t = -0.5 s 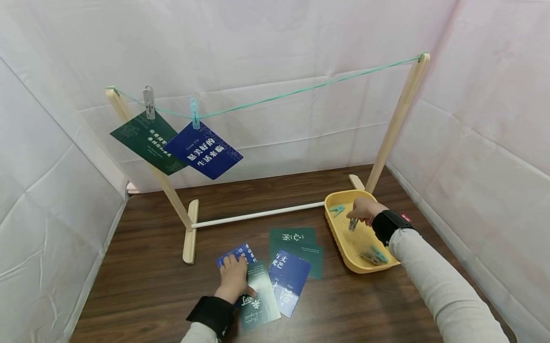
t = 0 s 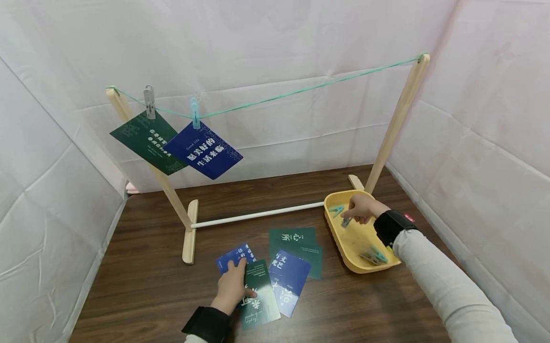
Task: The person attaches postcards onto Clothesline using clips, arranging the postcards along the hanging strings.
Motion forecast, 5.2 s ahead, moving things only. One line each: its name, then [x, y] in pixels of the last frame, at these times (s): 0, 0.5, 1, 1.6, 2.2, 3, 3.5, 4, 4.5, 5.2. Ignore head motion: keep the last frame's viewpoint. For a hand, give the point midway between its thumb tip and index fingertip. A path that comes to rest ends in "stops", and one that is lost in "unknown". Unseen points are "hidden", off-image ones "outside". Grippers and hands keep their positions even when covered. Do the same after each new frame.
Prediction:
green postcard with large characters 未来可期: [260, 294] [261, 294] [272, 259] [275, 210] [262, 187] [270, 203] [270, 216] [263, 211] [254, 190] [249, 160]
gray clothespin: [346, 220] [340, 219] [334, 203] [325, 197] [305, 199] [308, 188] [304, 192] [306, 188] [304, 171] [275, 111]
left hand: [255, 272] [257, 270] [258, 244] [257, 215] [253, 204] [259, 210] [268, 208] [262, 204] [251, 186] [245, 161]
right hand: [348, 217] [332, 211] [325, 197] [318, 192] [302, 192] [300, 186] [298, 192] [300, 187] [298, 168] [275, 111]

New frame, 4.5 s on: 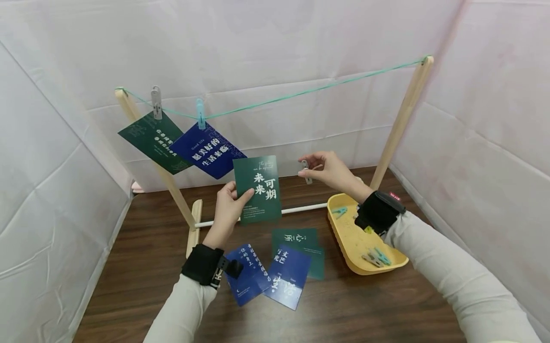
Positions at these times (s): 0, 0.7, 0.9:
green postcard with large characters 未来可期: [258, 190] [252, 160] [255, 154]
gray clothespin: [307, 171] [279, 112] [264, 97]
left hand: [255, 186] [249, 161] [250, 156]
right hand: [301, 169] [279, 112] [265, 97]

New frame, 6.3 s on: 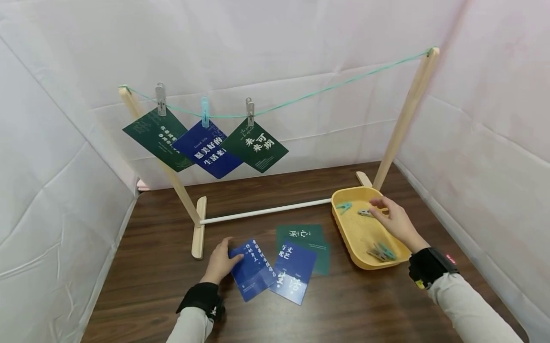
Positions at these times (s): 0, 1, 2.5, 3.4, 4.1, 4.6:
light blue clothespin: [387, 252] [387, 252] hidden [381, 241] [355, 206] [348, 187]
right hand: [369, 204] [377, 237] [379, 248] [374, 236] [350, 202] [344, 181]

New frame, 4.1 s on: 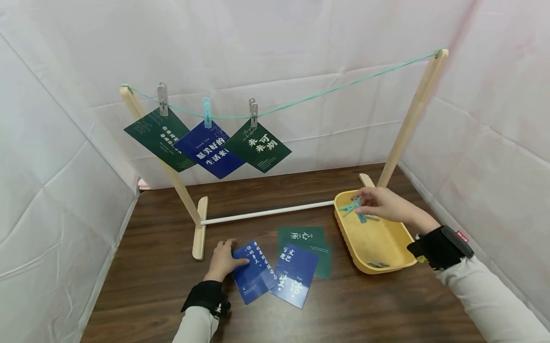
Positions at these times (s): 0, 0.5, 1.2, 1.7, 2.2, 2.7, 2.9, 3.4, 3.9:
blue postcard with small vertical text: [253, 272] [253, 272] [253, 267] [254, 261] [280, 235] [296, 201] [301, 185] [305, 158] [300, 140]
light blue clothespin: [359, 210] [352, 190] [351, 197] [352, 193] [352, 192] [349, 188] [342, 174] [336, 137] [309, 87]
left hand: [245, 246] [247, 249] [244, 254] [245, 246] [265, 230] [282, 198] [287, 184] [290, 158] [286, 139]
right hand: [353, 205] [348, 184] [347, 192] [348, 188] [347, 185] [346, 181] [342, 171] [336, 130] [312, 83]

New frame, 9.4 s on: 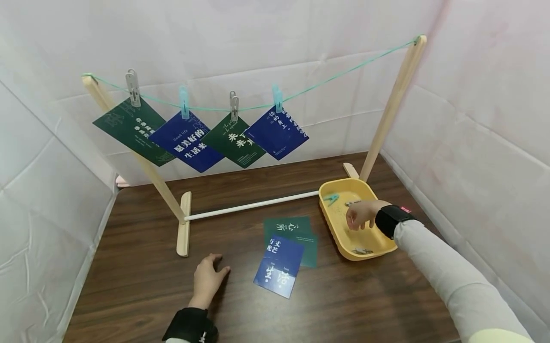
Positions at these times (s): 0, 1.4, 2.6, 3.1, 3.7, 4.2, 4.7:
gray clothespin: [363, 252] hidden [356, 230] [350, 215] [355, 214] [342, 220] [345, 236]
left hand: [229, 258] [231, 256] [233, 253] [241, 240] [272, 224] [282, 217] [289, 222]
right hand: [353, 226] [356, 250] [343, 221] [343, 211] [345, 206] [344, 217] [344, 235]

